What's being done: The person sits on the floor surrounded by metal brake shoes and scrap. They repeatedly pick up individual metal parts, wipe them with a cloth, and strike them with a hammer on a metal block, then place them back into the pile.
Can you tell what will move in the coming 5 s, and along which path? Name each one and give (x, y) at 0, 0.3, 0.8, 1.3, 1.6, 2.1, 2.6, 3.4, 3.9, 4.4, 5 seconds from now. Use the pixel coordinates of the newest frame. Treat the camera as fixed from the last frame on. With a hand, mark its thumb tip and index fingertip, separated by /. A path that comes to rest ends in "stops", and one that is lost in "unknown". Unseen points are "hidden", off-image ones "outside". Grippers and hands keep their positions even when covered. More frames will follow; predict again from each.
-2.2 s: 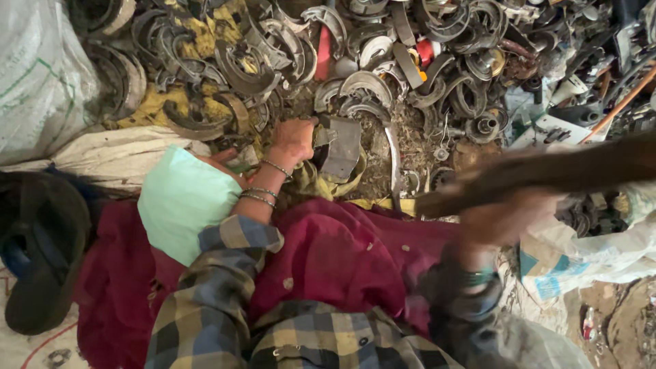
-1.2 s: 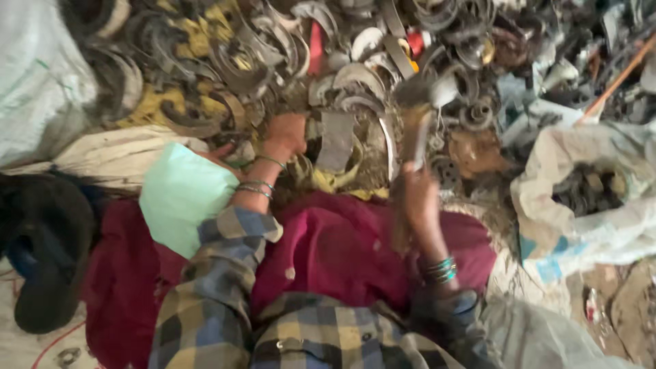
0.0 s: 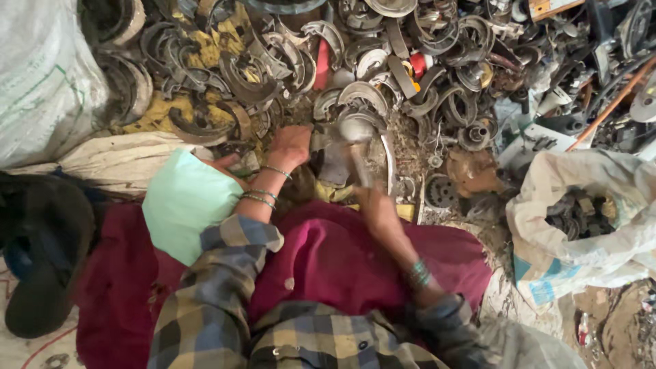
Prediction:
hammer with wooden handle: (362, 169) (449, 139) (373, 172) (525, 149) (407, 157) (368, 176) (560, 180) (522, 152) (360, 173) (551, 189) (545, 157)
right hand: (377, 179)/(384, 179) (440, 177)/(428, 179) (382, 175)/(386, 179) (422, 166)/(422, 156) (401, 174)/(398, 180) (371, 189)/(377, 193) (525, 177)/(513, 155) (485, 196)/(479, 173) (357, 190)/(369, 184) (448, 168)/(460, 149) (492, 182)/(482, 163)

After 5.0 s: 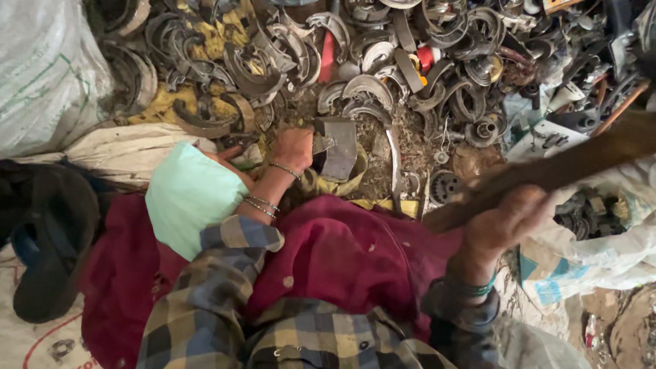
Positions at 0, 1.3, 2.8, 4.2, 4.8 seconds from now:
hammer with wooden handle: (564, 169) (383, 224) stops
yellow patterned cloth: (326, 183) (326, 183) (326, 183) (341, 196) (342, 207)
small flat metal piece: (322, 142) (303, 125) hidden hidden hidden
dark curved brake shoe: hidden hidden (300, 94) (486, 198) (473, 180)
left hand: (304, 147)/(308, 139) (283, 129)/(286, 123) (272, 116)/(276, 113) (334, 199)/(338, 166) (336, 224)/(332, 205)
right hand: (507, 192)/(496, 172) (386, 213)/(384, 227) (311, 108)/(311, 106) (498, 212)/(495, 201) (458, 183)/(462, 175)

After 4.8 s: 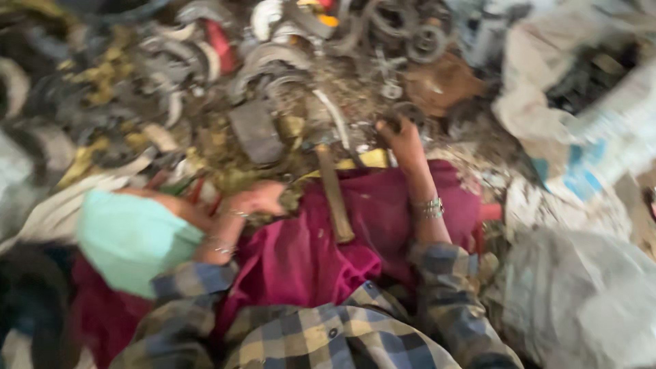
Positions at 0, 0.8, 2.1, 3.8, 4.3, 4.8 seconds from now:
yellow patterned cloth: (287, 197) (257, 197) stops
dark curved brake shoe: (400, 113) (352, 159) stops
left hand: (290, 215)/(286, 196) (103, 81)/(74, 84) (5, 102)/outside (79, 66)/(40, 55) unknown
right hand: (383, 124)/(388, 113) (350, 166)/(353, 157) (350, 166)/(352, 156) stops

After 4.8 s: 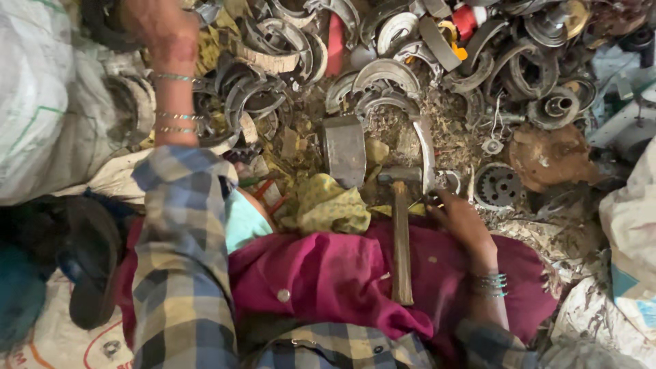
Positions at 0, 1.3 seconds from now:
left hand: (195, 10)/outside (197, 60)/(218, 76)

